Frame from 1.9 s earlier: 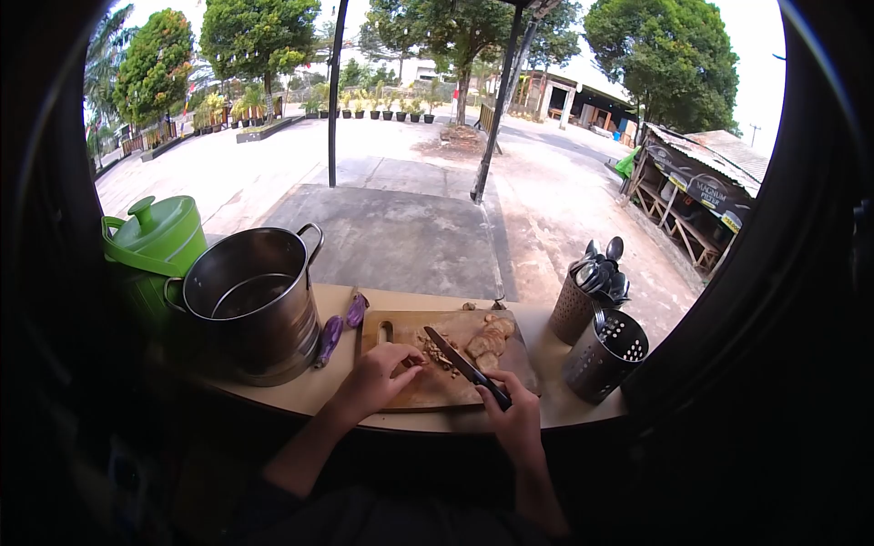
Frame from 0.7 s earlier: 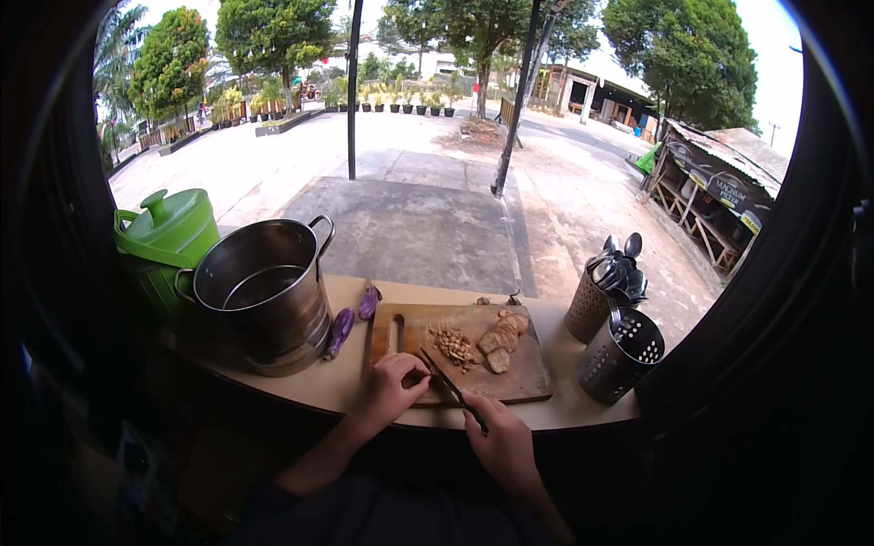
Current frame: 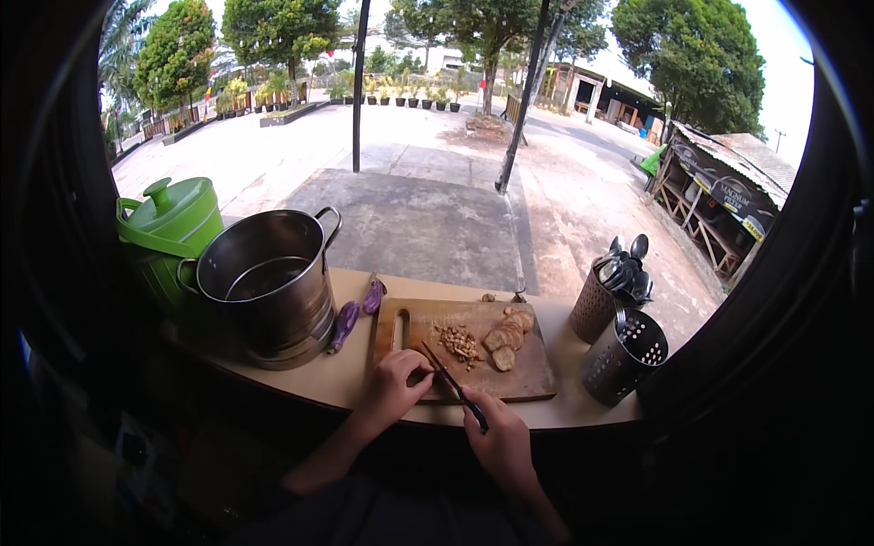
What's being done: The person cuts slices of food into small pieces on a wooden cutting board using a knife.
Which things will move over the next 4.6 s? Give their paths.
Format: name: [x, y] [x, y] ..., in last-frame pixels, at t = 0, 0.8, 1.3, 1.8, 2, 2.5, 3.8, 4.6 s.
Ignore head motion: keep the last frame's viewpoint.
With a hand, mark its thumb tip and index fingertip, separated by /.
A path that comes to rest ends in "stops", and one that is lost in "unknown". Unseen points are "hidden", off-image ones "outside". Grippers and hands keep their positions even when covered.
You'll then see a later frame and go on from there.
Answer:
black-handled kitchen knife: [456, 386] [448, 383] [445, 369] [440, 377] [439, 381] [448, 372] [441, 380] [438, 377]
right hand: [465, 414]/[466, 391] [456, 410]/[458, 387] [453, 397]/[456, 375] [447, 407]/[448, 382] [446, 407]/[447, 383] [455, 397]/[459, 375] [449, 404]/[451, 384] [450, 400]/[460, 392]

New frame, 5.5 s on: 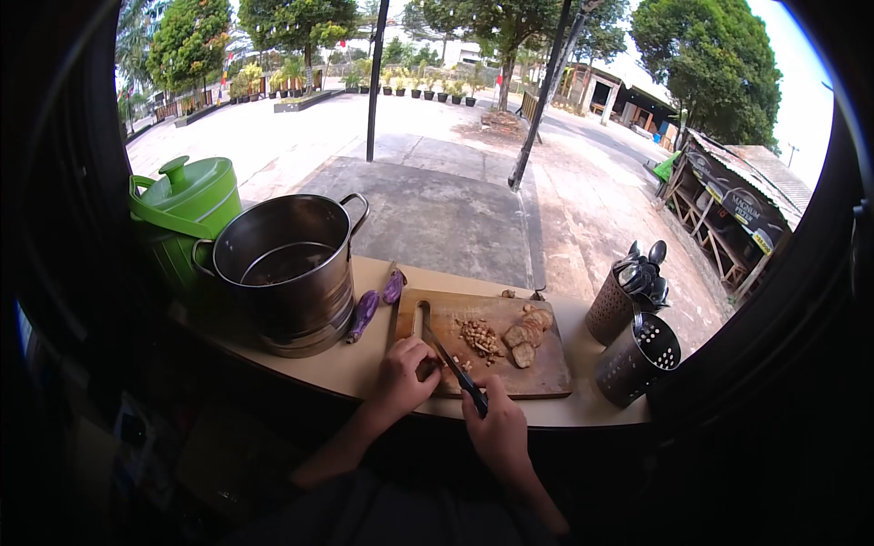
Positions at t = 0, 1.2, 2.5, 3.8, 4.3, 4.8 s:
black-handled kitchen knife: [457, 371] [491, 369] [501, 389] [504, 375] [503, 375] [538, 354]
small brown food piece: [440, 363] [461, 361] hidden hidden hidden hidden
left hand: [436, 368]/[431, 360] [453, 358]/[459, 342] [474, 347]/[482, 337] [468, 351]/[471, 343] [471, 347]/[476, 328] [466, 339]/[468, 333]
right hand: [464, 395]/[478, 390] [497, 388]/[507, 376] [506, 410]/[519, 395] [507, 389]/[520, 378] [509, 391]/[519, 381] [537, 374]/[548, 372]

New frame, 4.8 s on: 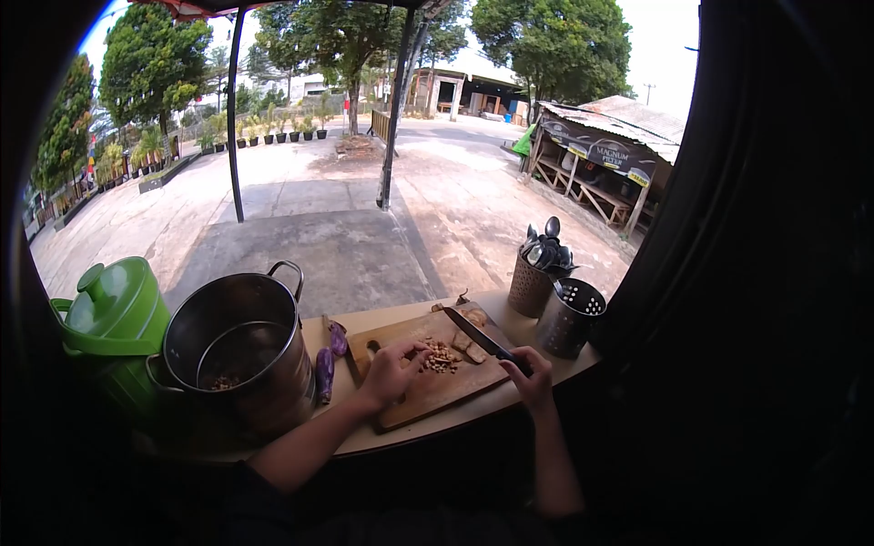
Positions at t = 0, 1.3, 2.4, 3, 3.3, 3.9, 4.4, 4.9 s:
black-handled kitchen knife: [490, 345] [517, 320] [436, 377] [468, 332] [475, 326] [474, 328] [446, 371] [436, 373]
pale round food slice: hidden hidden [403, 362] [419, 383] stops
brown food slice: hidden hidden hidden hidden hidden [420, 345] [409, 359] [408, 361]
left hand: [428, 358]/[426, 353] [476, 354]/[479, 337] [397, 354]/[403, 349] [419, 369]/[419, 361] [434, 363]/[433, 349] [430, 357]/[426, 347] [419, 368]/[411, 364] [413, 367]/[409, 362]
right hand: [497, 362]/[505, 356] [516, 338]/[527, 342] [446, 388]/[459, 384] [476, 343]/[482, 345] [483, 333]/[482, 345] [481, 335]/[480, 347] [458, 384]/[462, 367] [451, 395]/[445, 372]

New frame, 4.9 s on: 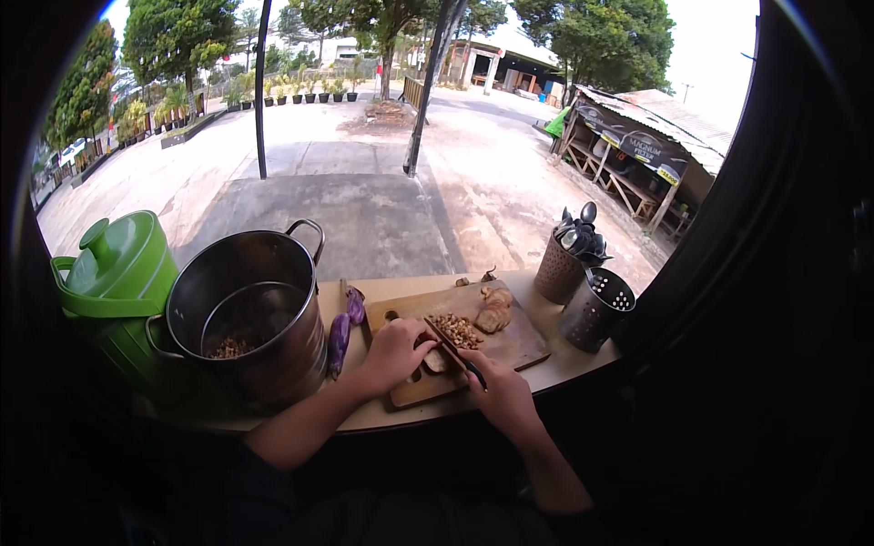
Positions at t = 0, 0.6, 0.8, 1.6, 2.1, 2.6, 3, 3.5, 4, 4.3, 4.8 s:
right hand: [470, 378]/[466, 353] [467, 373]/[462, 351] [474, 376]/[472, 354] [470, 375]/[466, 351] [466, 378]/[463, 355] [462, 375]/[459, 352] [470, 384]/[470, 364] [470, 380]/[470, 359] [471, 385]/[470, 363] [469, 383]/[465, 357] [455, 370]/[450, 345]

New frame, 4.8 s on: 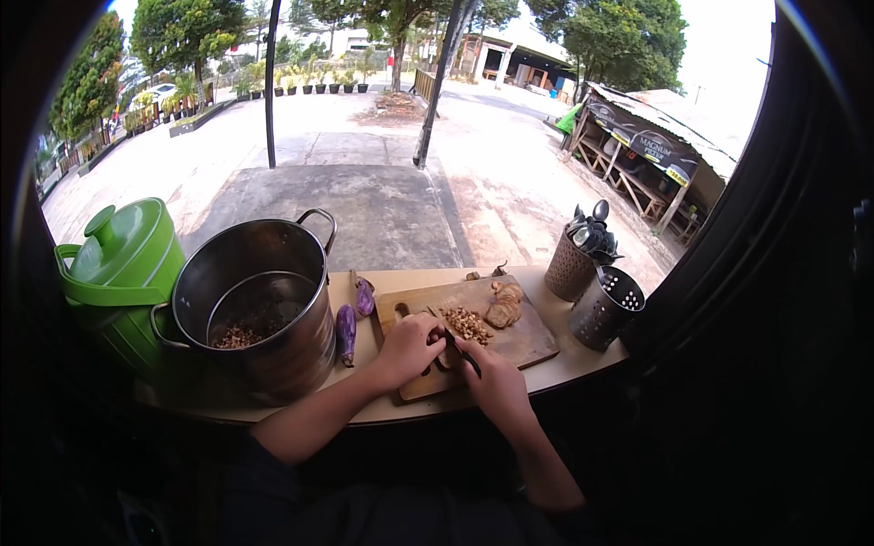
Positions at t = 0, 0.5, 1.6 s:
black-handled kitchen knife: [457, 344] [482, 345] [492, 344]
right hand: [464, 365]/[460, 340] [488, 365]/[489, 340] [496, 367]/[504, 350]

